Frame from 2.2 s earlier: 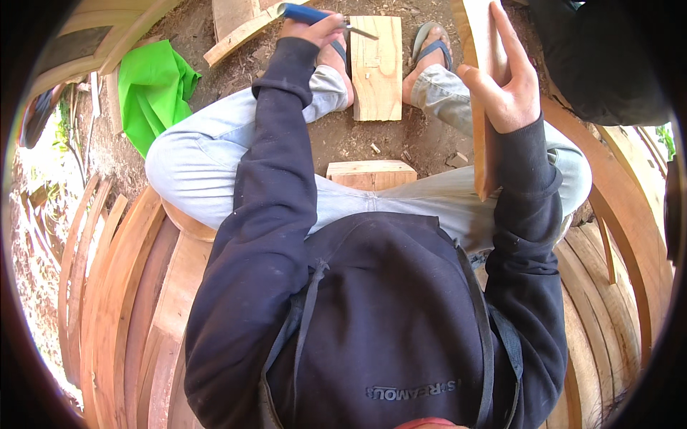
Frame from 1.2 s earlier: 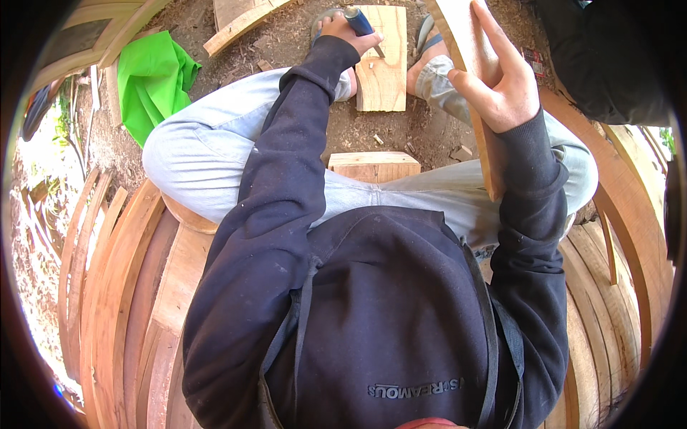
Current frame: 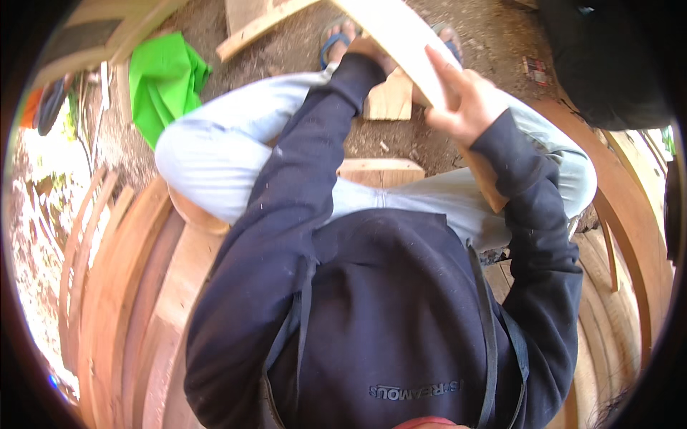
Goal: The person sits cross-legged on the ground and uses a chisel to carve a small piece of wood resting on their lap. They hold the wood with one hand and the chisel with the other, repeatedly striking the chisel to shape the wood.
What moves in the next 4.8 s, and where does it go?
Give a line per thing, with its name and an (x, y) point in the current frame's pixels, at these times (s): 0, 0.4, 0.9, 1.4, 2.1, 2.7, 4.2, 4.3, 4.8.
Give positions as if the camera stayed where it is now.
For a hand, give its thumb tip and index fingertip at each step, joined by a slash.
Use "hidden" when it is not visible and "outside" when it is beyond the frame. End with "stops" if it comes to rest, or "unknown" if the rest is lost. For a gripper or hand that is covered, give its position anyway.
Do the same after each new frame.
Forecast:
blue-handled chisel: (384, 38) (376, 36) (366, 34) (369, 40) (375, 40) (374, 40) (351, 38) (354, 41) (374, 38)
curved wooden plank: (424, 62) (420, 54) (454, 73) (451, 73) (451, 76) (447, 77) (462, 73) (477, 77) (469, 79)
left hand: (406, 50)/(395, 34) (387, 39)/(378, 25) (380, 38)/(372, 35) (377, 46)/(364, 40) (382, 46)/(370, 37) (390, 49)/(367, 28) (371, 39)/(361, 37) (367, 37)/(360, 36) (391, 46)/(369, 35)
right hand: (443, 109)/(434, 40) (432, 111)/(432, 44) (448, 92)/(457, 27) (444, 93)/(451, 24) (441, 95)/(449, 27) (440, 95)/(445, 29) (457, 95)/(466, 20) (465, 92)/(476, 20) (459, 95)/(468, 25)

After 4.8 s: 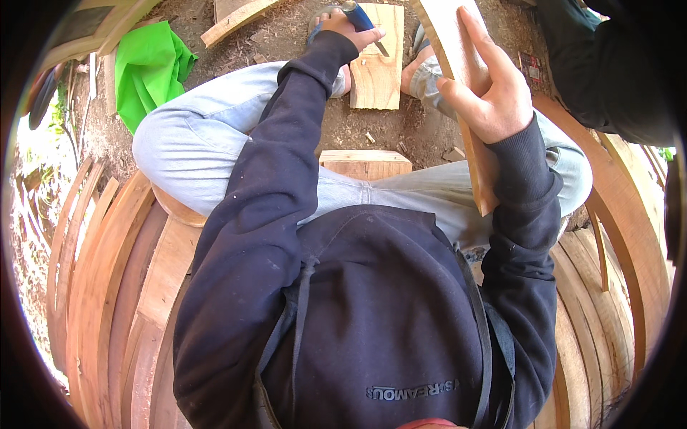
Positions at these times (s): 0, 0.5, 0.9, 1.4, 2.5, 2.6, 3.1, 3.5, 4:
blue-handled chisel: (366, 26) (367, 25) (373, 25) (400, 28) (361, 24) (356, 24) (341, 9) (363, 18) (362, 24)
curved wooden plank: (463, 66) (459, 67) (458, 69) (531, 61) (425, 54) (441, 65) (452, 59) stops
left hand: (382, 34)/(360, 23) (384, 35)/(363, 27) (388, 37)/(369, 28) (413, 43)/(397, 37) (401, 33)/(386, 19) (370, 25)/(362, 30) (347, 10)/(339, 2) (374, 24)/(371, 16) (371, 30)/(368, 22)
right hand: (451, 83)/(463, 12) (446, 88)/(459, 15) (444, 86)/(453, 16) (473, 99)/(501, 25) (432, 95)/(433, 30) (433, 83)/(443, 21) (440, 76)/(466, 14) (443, 70)/(484, 23) (444, 70)/(481, 22)

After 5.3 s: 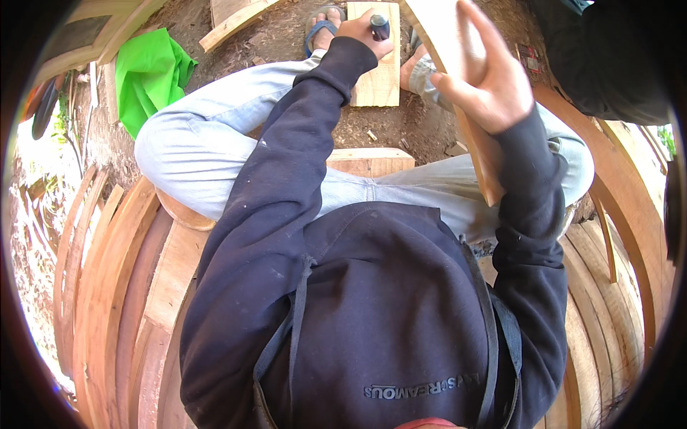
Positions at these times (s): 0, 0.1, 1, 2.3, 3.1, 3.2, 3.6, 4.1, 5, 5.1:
blue-handled chisel: (380, 28) (380, 27) hidden (353, 23) (384, 21) (380, 22) (361, 24) (337, 28) (351, 19) (353, 19)
curved wooden plank: (456, 57) (480, 59) (408, 46) (475, 58) (512, 68) (424, 62) (416, 52) (489, 59) (484, 59) (484, 59)
left hand: (389, 39)/(379, 22) (388, 37)/(378, 22) (393, 24)/(382, 5) (361, 30)/(351, 23) (392, 35)/(378, 23) (387, 26)/(380, 13) (390, 25)/(387, 6) (347, 25)/(336, 20) (360, 25)/(345, 20) (362, 25)/(349, 19)
right hand: (447, 80)/(477, 7) (450, 86)/outside (432, 91)/(426, 22) (461, 75)/(484, 11) (483, 90)/(536, 11) (435, 94)/(434, 33) (434, 99)/(437, 18) (473, 60)/(504, 5) (471, 66)/(492, 6) (470, 66)/(492, 7)

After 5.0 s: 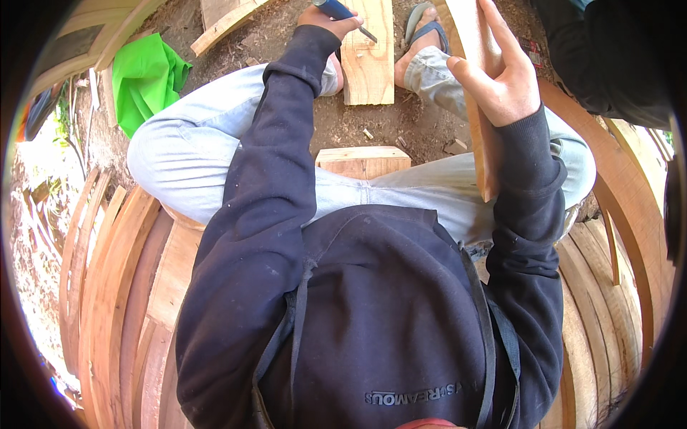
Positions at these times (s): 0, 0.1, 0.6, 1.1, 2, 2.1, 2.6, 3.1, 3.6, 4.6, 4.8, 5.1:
blue-handled chisel: (346, 16) (348, 16) (357, 18) (356, 13) (355, 3) (350, 7) (353, 12) (357, 14) (381, 11) (325, 22) (331, 15) outside
curved wooden plank: (478, 56) (477, 56) (471, 55) (410, 56) (471, 59) (469, 58) (468, 59) (468, 60) (522, 57) (485, 43) (485, 44) (480, 47)
left hand: (354, 22)/(339, 18) (356, 23)/(343, 17) (365, 28)/(351, 21) (383, 29)/(381, 3) (358, 2)/outside (356, 8)/(346, 5) (364, 18)/(353, 15) (366, 20)/(355, 17) (395, 25)/(377, 15) (328, 15)/(324, 13) (338, 11)/(329, 5) outside
right hand: (463, 64)/outside (462, 64)/outside (454, 69)/(477, 5) (423, 101)/(423, 24) (459, 69)/(481, 6) (458, 70)/(478, 5) (457, 68)/(479, 6) (458, 73)/(479, 12) (480, 96)/outside (469, 48)/outside (469, 47)/outside (465, 51)/outside

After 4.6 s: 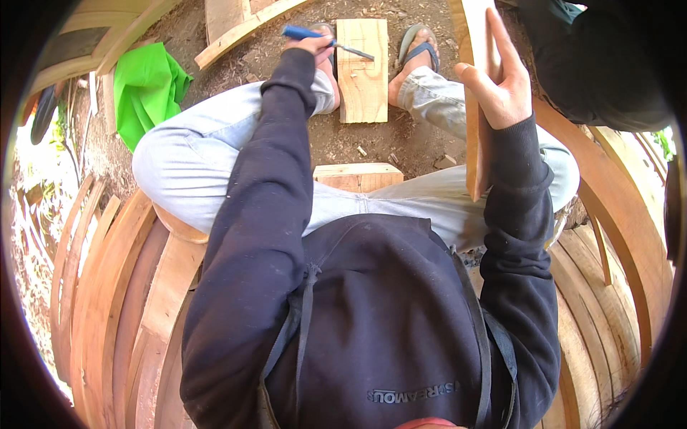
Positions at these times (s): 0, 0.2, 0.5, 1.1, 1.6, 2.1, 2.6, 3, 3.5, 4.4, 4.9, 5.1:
blue-handled chisel: (325, 41) (331, 34) (341, 18) (350, 31) (351, 29) (357, 30) (367, 30) (364, 27) (360, 24) (348, 39) (382, 28) (374, 27)
curved wooden plank: (477, 64) (477, 64) (472, 68) (469, 71) (465, 71) (461, 71) (478, 76) (402, 65) (476, 77) (463, 77) (483, 72) (446, 67)
left hand: (328, 33)/(324, 31) (338, 30)/(330, 24) (346, 19)/(335, 16) (358, 35)/(348, 29) (359, 32)/(346, 28) (369, 38)/(354, 34) (376, 41)/(360, 27) (389, 40)/(378, 21) (373, 33)/(368, 23) (360, 44)/(350, 42) (387, 39)/(376, 28) (387, 38)/(375, 26)
right hand: (463, 69)/(487, 13) (462, 68)/(486, 16) (458, 72)/(482, 19) (455, 73)/(478, 19) (453, 76)/(475, 22) (450, 81)/(473, 25) (441, 96)/outside (427, 119)/(416, 62) (459, 83)/(492, 23) (447, 82)/(475, 19) (451, 98)/(479, 22) (436, 91)/(455, 34)

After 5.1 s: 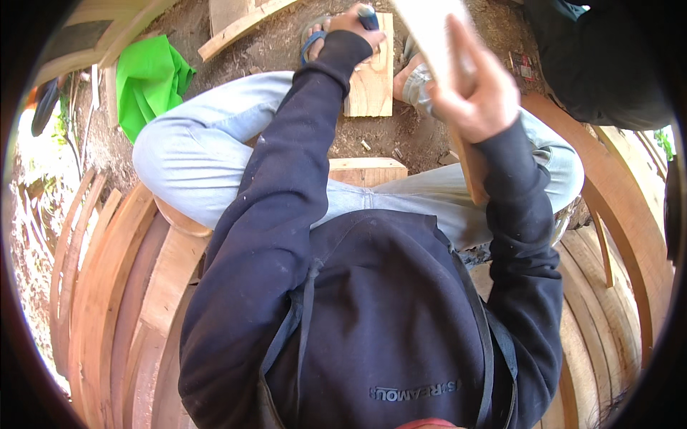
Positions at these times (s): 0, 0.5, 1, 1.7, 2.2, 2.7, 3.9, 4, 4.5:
blue-handled chisel: (369, 21) (329, 32) (336, 31) (340, 32) (343, 34) (335, 34) (326, 35) (342, 34) (299, 10)
curved wooden plank: (444, 59) (488, 66) (477, 70) (474, 71) (465, 70) (459, 71) (453, 66) (460, 63) (455, 60)
left hand: (383, 32)/(370, 20) (338, 31)/(329, 24) (347, 23)/(339, 10) (350, 26)/(342, 14) (351, 26)/(343, 15) (345, 27)/(338, 16) (336, 35)/(325, 29) (351, 39)/(342, 31) (295, 4)/(280, 2)
right hand: (435, 83)/(452, 25) (479, 71)/(500, 16) (460, 82)/(482, 9) (457, 83)/(477, 12) (448, 86)/(467, 15) (442, 87)/(462, 16) (437, 72)/(459, 17) (444, 65)/(470, 15) (442, 63)/(470, 17)

